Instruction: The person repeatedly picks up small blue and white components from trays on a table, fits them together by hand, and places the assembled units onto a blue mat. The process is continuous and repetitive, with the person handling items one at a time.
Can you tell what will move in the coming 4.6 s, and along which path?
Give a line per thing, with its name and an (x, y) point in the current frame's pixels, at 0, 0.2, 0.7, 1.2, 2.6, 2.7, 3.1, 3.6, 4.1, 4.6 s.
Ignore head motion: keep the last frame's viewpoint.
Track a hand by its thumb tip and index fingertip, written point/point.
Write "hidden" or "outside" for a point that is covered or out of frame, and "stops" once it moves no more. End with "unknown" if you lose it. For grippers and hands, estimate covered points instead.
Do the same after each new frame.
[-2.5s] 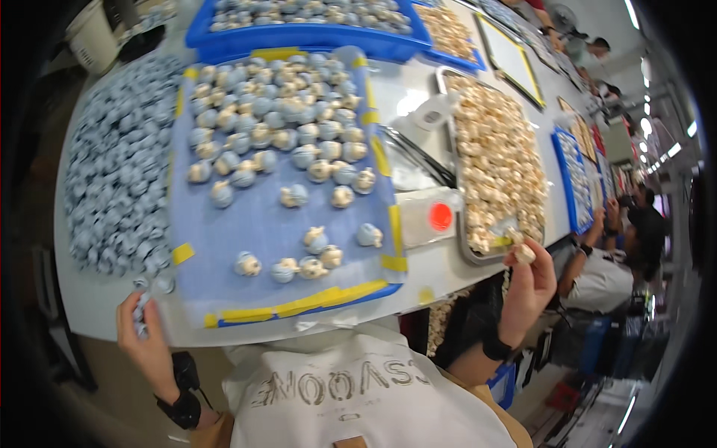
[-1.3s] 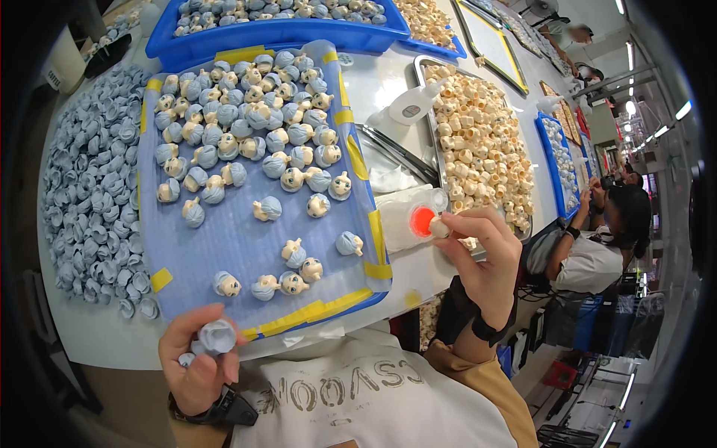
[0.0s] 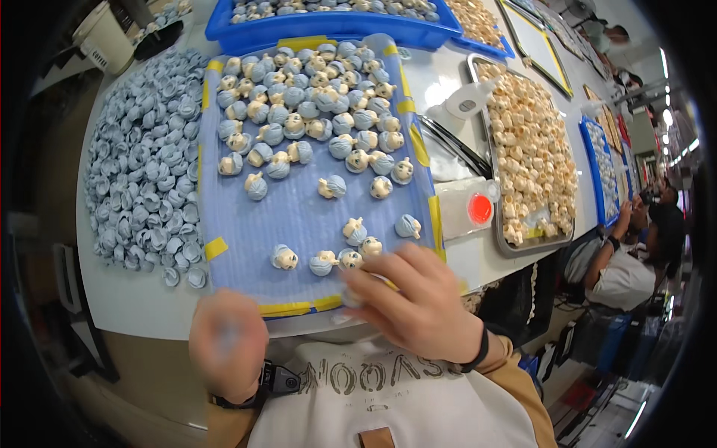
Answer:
cream doll head: (312, 222) (286, 223) (286, 223) (286, 223) (286, 223) (286, 223) (281, 222) (306, 368) (324, 350) (329, 336)
light blue hair shell: (352, 296) (332, 216) (332, 216) (332, 216) (241, 342) (241, 342) (234, 328) (294, 342) (312, 337) (322, 328)
bunch of light blue hair shells: (227, 335) (234, 330) (275, 331) (235, 334) (209, 349) (207, 350) (203, 345) (239, 350) (265, 352) (282, 343)
left hand: (270, 337)/(260, 309) (243, 340)/(243, 297) (276, 345)/(290, 303) (236, 344)/(253, 307) (212, 369)/(245, 324) (212, 369)/(245, 324) (205, 356)/(240, 318) (288, 376)/(276, 322) (325, 382)/(312, 317) (342, 358)/(323, 312)
right hand: (366, 312)/(350, 277) (387, 285)/(361, 238) (536, 227)/(540, 212) (354, 243)/(347, 203) (313, 227)/(276, 206) (309, 222)/(279, 205) (303, 216)/(305, 215) (327, 369)/(310, 356) (350, 343)/(337, 336) (360, 334)/(353, 323)

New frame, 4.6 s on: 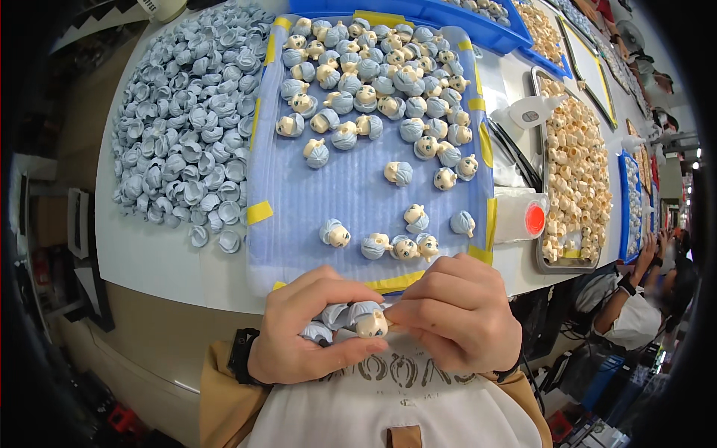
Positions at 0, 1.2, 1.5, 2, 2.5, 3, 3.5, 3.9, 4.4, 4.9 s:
cream doll head: (372, 324) (369, 327) (372, 327) (390, 281) (405, 237) (417, 199) stops
light blue hair shell: (362, 314) (370, 339) (374, 339) (387, 291) (399, 243) (408, 200) stops
bunch of light blue hair shells: (323, 326) (325, 321) (328, 323) (317, 304) (258, 303) (305, 328) (338, 342) (348, 333) (347, 327) (351, 309)
cream doll head: hidden hidden hidden hidden hidden (554, 246) (404, 340) (554, 237) (534, 228) (512, 300)
light blue hair shell: hidden hidden hidden hidden hidden hidden hidden (365, 334) (367, 330) (386, 308)
left hand: (384, 349)/(375, 298) (347, 328)/(392, 321) (351, 336)/(393, 325) (341, 325)/(353, 285) (245, 304)/(273, 251) (309, 353)/(320, 288) (378, 366)/(382, 333) (361, 362)/(368, 306) (365, 353)/(374, 308) (380, 322)/(391, 285)
right hand: (405, 326)/(403, 314) (347, 353)/(369, 314) (348, 355)/(380, 320) (359, 328)/(356, 294) (380, 247)/(382, 219) (566, 246)/(575, 239) (415, 368)/(422, 341) (559, 252)/(571, 232) (542, 237)/(546, 222) (504, 307)/(533, 283)

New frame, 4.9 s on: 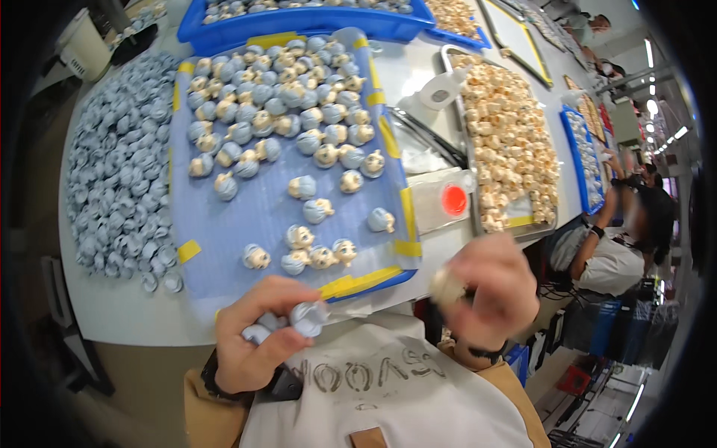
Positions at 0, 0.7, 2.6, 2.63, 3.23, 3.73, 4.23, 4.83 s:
bunch of light blue hair shells: (274, 325) (261, 336) (243, 334) stops
cream doll head: (446, 287) (335, 316) (287, 239) stops
left hand: (301, 333)/(310, 296) (318, 339)/(308, 304) (228, 351)/(242, 306) (230, 350)/(245, 305) (228, 352)/(244, 309) (234, 348)/(248, 309) stops
right hand: (437, 295)/(452, 267) (341, 334)/(333, 296) (505, 176)/(512, 145) (505, 181)/(512, 150) (476, 158)/(472, 126) (485, 155)/(487, 124) (496, 179)/(497, 154) (488, 188)/(490, 158)

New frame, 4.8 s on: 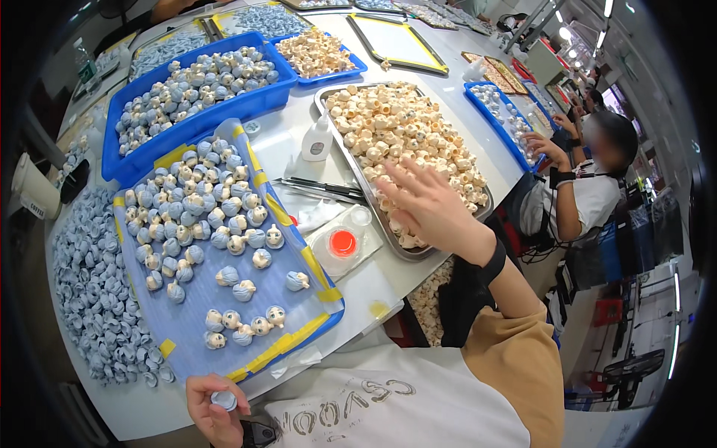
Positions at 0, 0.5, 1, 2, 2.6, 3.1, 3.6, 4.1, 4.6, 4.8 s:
bunch of light blue hair shells: (223, 400) (224, 400) (223, 401) hidden hidden hidden (258, 396) (245, 388) (250, 387) (255, 387)
cream doll head: hidden hidden (386, 145) (290, 398) (290, 387) (291, 385) (287, 380) (330, 361) (353, 243) (356, 241)
left hand: (214, 409)/(221, 380) (213, 411)/(222, 379) (216, 413)/(222, 380) (309, 418)/(264, 385) (307, 410)/(264, 376) (295, 395)/(274, 382) (293, 395)/(274, 379) (258, 395)/(255, 367) (271, 402)/(246, 361) (278, 402)/(256, 367)
right hand: (399, 206)/(389, 179) (373, 156)/(373, 139) (380, 148)/(386, 137) (293, 398)/(270, 383) (299, 405)/(277, 369) (299, 398)/(277, 366) (293, 397)/(275, 364) (328, 379)/(322, 342) (365, 244)/(356, 236) (367, 245)/(360, 235)

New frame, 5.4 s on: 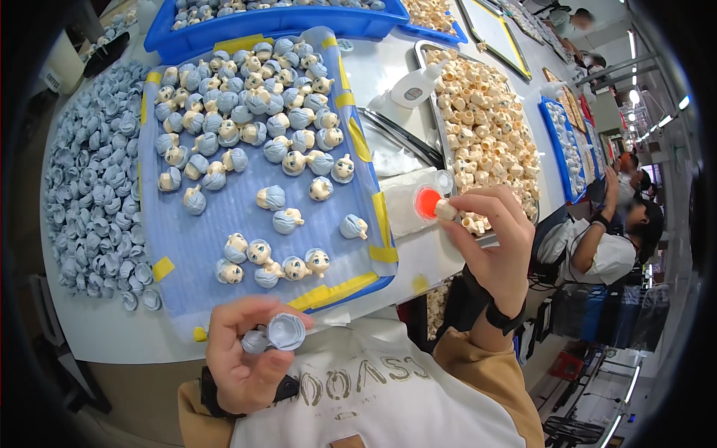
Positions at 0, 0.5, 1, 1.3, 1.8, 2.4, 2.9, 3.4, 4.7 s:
bunch of light blue hair shells: (272, 335) (260, 335) (260, 329) (259, 333) (261, 339) (257, 340) (254, 336) hidden hidden
cream doll head: (446, 209) (371, 330) (333, 341) (317, 336) (324, 339) (323, 339) (311, 333) (300, 327) (287, 245)
light blue hair shell: (286, 332) (313, 329) (303, 329) (304, 330) (310, 329) (307, 331) (299, 320) (297, 335) (280, 248)
left hand: (286, 358)/(266, 303) (320, 359)/(295, 307) (282, 332)/(298, 297) (287, 336)/(279, 308) (297, 334)/(287, 315) (306, 342)/(288, 322) (293, 331)/(283, 313) (274, 312)/(265, 254) (305, 393)/(332, 355)
right hand: (449, 221)/(459, 204) (371, 334)/(377, 311) (338, 347)/(331, 328) (330, 344)/(316, 324) (351, 349)/(328, 325) (333, 350)/(321, 325) (333, 346)/(310, 318) (285, 351)/(288, 311) (345, 402)/(317, 403)

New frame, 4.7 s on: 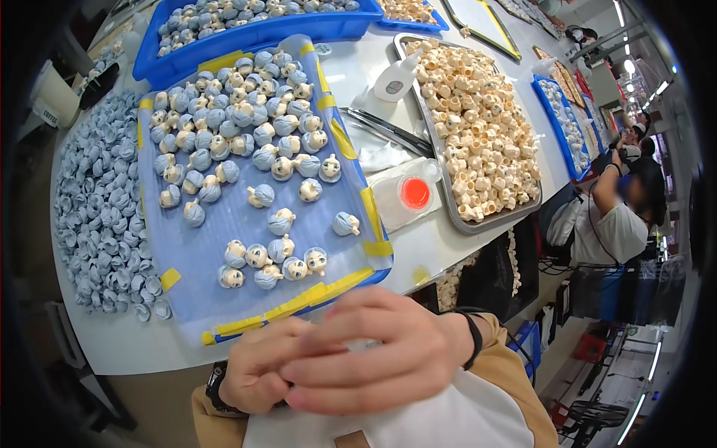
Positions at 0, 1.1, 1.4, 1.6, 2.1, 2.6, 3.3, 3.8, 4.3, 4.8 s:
bunch of light blue hair shells: hidden (292, 335) (292, 334) (286, 327) (308, 320) (303, 325) (316, 256) (308, 226) stops
cream doll head: hidden (424, 194) (427, 197) (433, 200) (334, 331) (318, 325) (325, 246) (310, 222) stops
left hand: (302, 386)/(330, 349) (297, 363)/(296, 317) (291, 360)/(284, 314) (286, 352)/(275, 309) (304, 345)/(291, 303) (307, 344)/(265, 273) (101, 351)/(61, 328) (104, 326)/(72, 294) (108, 328)/(68, 295) (134, 245)/(112, 187)
right hand: (339, 394)/(308, 394) (435, 204)/(432, 188) (437, 209)/(436, 191) (437, 213)/(445, 193) (337, 345)/(339, 318) (310, 352)/(307, 306) (326, 267)/(331, 236) (390, 290)/(387, 248) (412, 273)/(416, 244) (385, 300)/(373, 276)

